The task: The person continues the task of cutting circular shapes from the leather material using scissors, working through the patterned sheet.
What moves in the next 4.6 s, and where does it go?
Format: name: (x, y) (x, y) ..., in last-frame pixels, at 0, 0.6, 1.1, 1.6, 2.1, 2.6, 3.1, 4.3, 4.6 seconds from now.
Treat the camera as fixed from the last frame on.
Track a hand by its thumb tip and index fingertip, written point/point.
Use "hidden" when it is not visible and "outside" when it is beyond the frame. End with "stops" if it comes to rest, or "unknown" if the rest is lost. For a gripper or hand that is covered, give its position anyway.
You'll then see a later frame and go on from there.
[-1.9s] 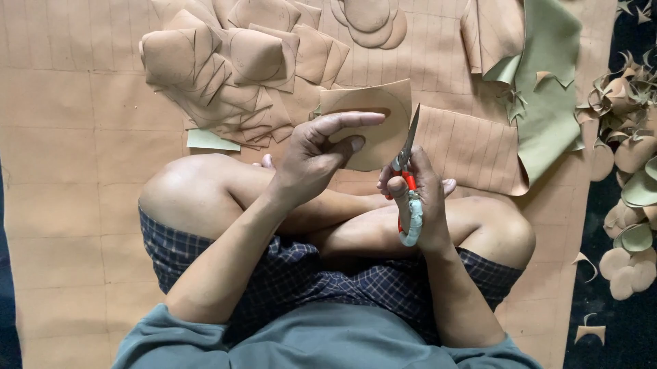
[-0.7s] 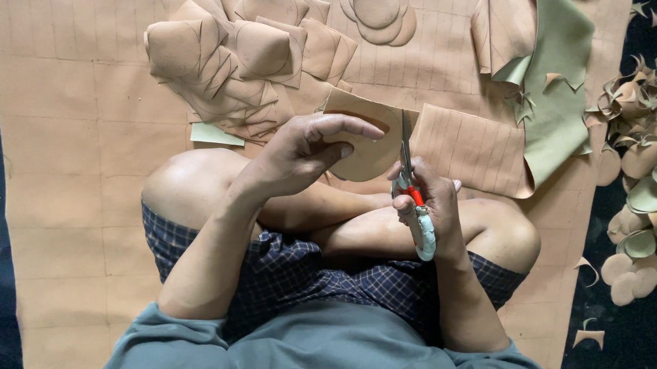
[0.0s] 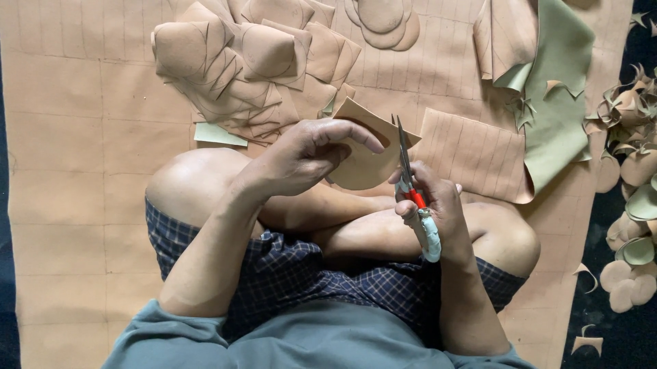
red-handled scissors: (411, 190) (412, 195) (413, 199) (418, 200) (454, 167) (425, 161) (412, 170) (417, 182) (417, 183)
tan leather piece with traced circle: (366, 146) (358, 152) (352, 163) (346, 165) (409, 154) (380, 117) (378, 117) (377, 124) (376, 127)
left hand: (345, 154)/(376, 151) (329, 157)/(376, 149) (323, 163)/(377, 159) (324, 163)/(377, 161) (373, 162)/(384, 156) (385, 136)/(390, 104) (376, 138)/(381, 109) (373, 138)/(391, 113) (364, 146)/(385, 126)
right hand: (390, 205)/(391, 180) (394, 209)/(394, 191) (394, 217)/(400, 198) (394, 205)/(399, 201) (421, 163)/(430, 146) (419, 162)/(411, 145) (401, 178)/(395, 157) (400, 194)/(396, 177) (396, 194)/(397, 176)

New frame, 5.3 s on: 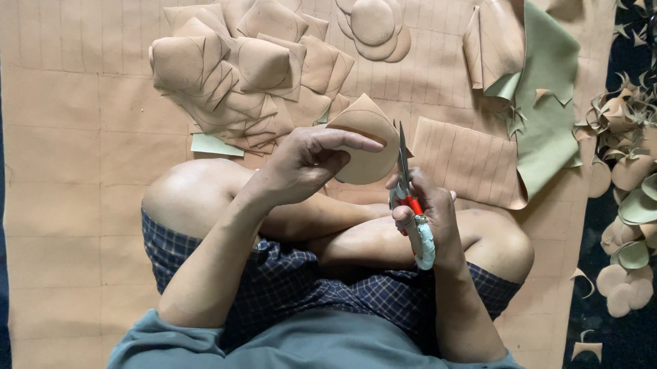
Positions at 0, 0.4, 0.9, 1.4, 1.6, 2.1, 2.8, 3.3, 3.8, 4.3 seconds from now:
red-handled scissors: (409, 197) (408, 201) (402, 201) (402, 200) (403, 200) (401, 207) (405, 196) (405, 197) (402, 204) (400, 208)
tan leather piece with traced circle: (362, 144) (357, 150) (355, 155) (358, 158) (357, 158) (349, 167) (366, 138) (363, 153) (354, 159) (347, 164)
left hand: (345, 159)/(375, 146) (336, 164)/(366, 160) (328, 168)/(371, 149) (333, 171)/(377, 155) (332, 170)/(375, 153) (322, 173)/(369, 161) (360, 145)/(359, 131) (366, 162)/(378, 141) (354, 169)/(372, 146) (347, 173)/(369, 156)
right hand: (390, 213)/(388, 189) (392, 220)/(387, 196) (388, 223)/(383, 191) (383, 217)/(387, 195) (383, 219)/(384, 194) (383, 226)/(386, 200) (388, 205)/(384, 189) (388, 211)/(386, 190) (385, 220)/(384, 197) (381, 224)/(381, 202)

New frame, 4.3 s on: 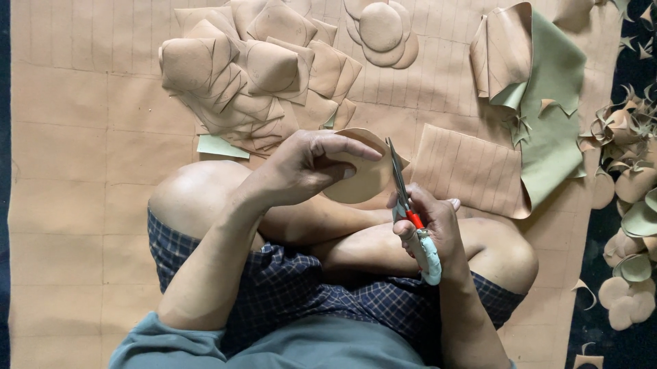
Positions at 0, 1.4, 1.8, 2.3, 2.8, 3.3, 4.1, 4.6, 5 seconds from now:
red-handled scissors: (409, 211) (451, 171) (480, 163) (452, 160) (428, 159) (425, 164) (441, 97) (440, 115) (407, 123)
tan leather piece with traced circle: (357, 166) (357, 116) (401, 28) stops
tan leather piece with traced circle: (273, 68) (273, 68) (273, 68) (273, 68) (273, 68) (277, 59) (385, 106) (361, 83) (305, 71)
tan leather square: hidden hidden hidden hidden hidden hidden (494, 99) (459, 87) (354, 138)
left hand: (357, 176)/(380, 158) (357, 127)/(377, 99) (495, 285)/(523, 244) outside (380, 194)/(419, 140) (293, 78)/(252, 47) (388, 140)/(388, 95) (359, 87)/(361, 99) (333, 75)/(308, 58)
right hand: (389, 227)/(389, 205) (429, 161)/(431, 162) (513, 243)/(510, 181) (435, 153)/(428, 153) (423, 158)/(419, 144) (399, 159)/(412, 141) (398, 105)/(420, 77) (408, 119)/(424, 99) (388, 123)/(393, 106)

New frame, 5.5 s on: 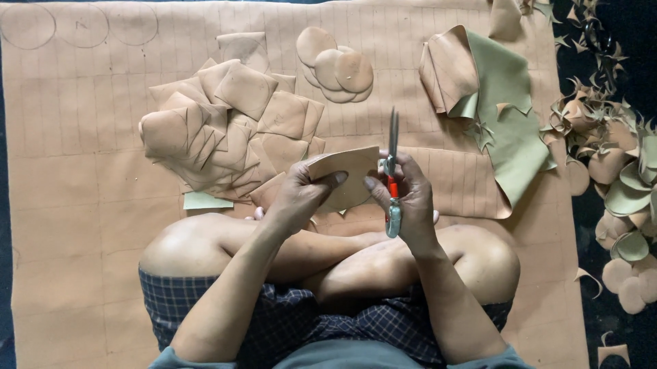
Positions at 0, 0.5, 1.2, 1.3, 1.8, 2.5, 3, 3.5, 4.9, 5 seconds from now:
red-handled scissors: (392, 178) (374, 198) (366, 205) (366, 207) (361, 212) (357, 222) (355, 225) (353, 231) (394, 185) (388, 185)
tan leather piece with traced circle: (345, 178) (324, 169) (319, 173) (320, 175) (309, 182) (294, 194) (289, 204) (283, 214) (337, 175) (329, 167)
left hand: (348, 179)/(349, 164) (324, 170)/(324, 157) (320, 165)/(321, 163) (326, 168)/(324, 166) (321, 174)/(319, 174) (309, 181)/(307, 178) (310, 191)/(309, 187) (307, 204)/(310, 200) (343, 177)/(336, 151) (334, 168)/(324, 145)
right hand: (368, 181)/(380, 153) (356, 210)/(355, 188) (346, 219)/(353, 204) (349, 219)/(354, 204) (342, 228)/(348, 210) (340, 241)/(344, 222) (340, 247)/(340, 223) (336, 254)/(342, 234) (363, 187)/(380, 162) (366, 188)/(371, 166)

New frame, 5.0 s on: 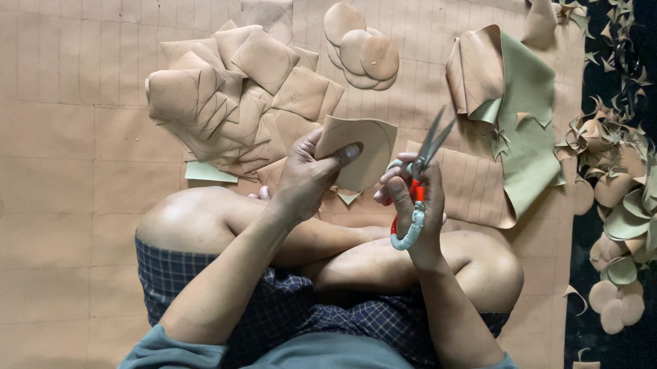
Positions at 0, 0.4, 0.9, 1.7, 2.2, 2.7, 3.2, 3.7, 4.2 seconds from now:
red-handled scissors: (416, 179) (389, 191) (390, 192) (388, 200) (388, 204) (387, 208) (386, 210) (388, 214) (416, 184)
tan leather piece with traced circle: (358, 153) (351, 150) (350, 150) (345, 157) (341, 161) (334, 165) (331, 174) (325, 177) (359, 191)
left hand: (360, 155)/(354, 129) (359, 149)/(349, 126) (352, 150)/(342, 129) (348, 159)/(346, 128) (345, 166)/(346, 131) (340, 174)/(343, 143) (334, 182)/(343, 153) (328, 184)/(339, 157) (351, 168)/(351, 154)
right hand: (394, 179)/(400, 158) (375, 202)/(374, 187) (374, 204)/(372, 184) (371, 215)/(369, 195) (369, 216)/(371, 198) (369, 224)/(369, 202) (368, 231)/(369, 205) (371, 225)/(374, 213) (388, 187)/(399, 172)

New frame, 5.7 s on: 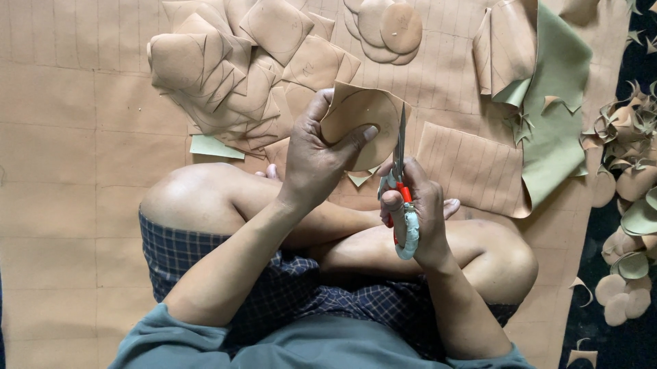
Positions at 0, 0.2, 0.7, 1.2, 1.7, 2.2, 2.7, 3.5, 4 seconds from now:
red-handled scissors: (399, 184) (403, 184) (408, 190) (409, 191) (414, 195) (423, 173) (408, 178) (395, 194) (397, 199)
tan leather piece with traced circle: (364, 126) (364, 127) (363, 134) (359, 143) (354, 145) (363, 176) (357, 146) (352, 149) (348, 151)
left hand: (374, 126)/(356, 89) (374, 130)/(359, 94) (372, 142)/(364, 109) (371, 155)/(367, 125) (365, 159)/(365, 116) (374, 187)/(366, 158) (374, 137)/(363, 119) (367, 135)/(355, 111) (367, 137)/(349, 116)
right hand: (386, 196)/(379, 177) (388, 197)/(381, 175) (388, 206)/(386, 186) (390, 208)/(387, 184) (394, 211)/(394, 190) (389, 183)/(400, 161) (401, 195)/(389, 163) (377, 219)/(377, 183) (383, 210)/(379, 193)

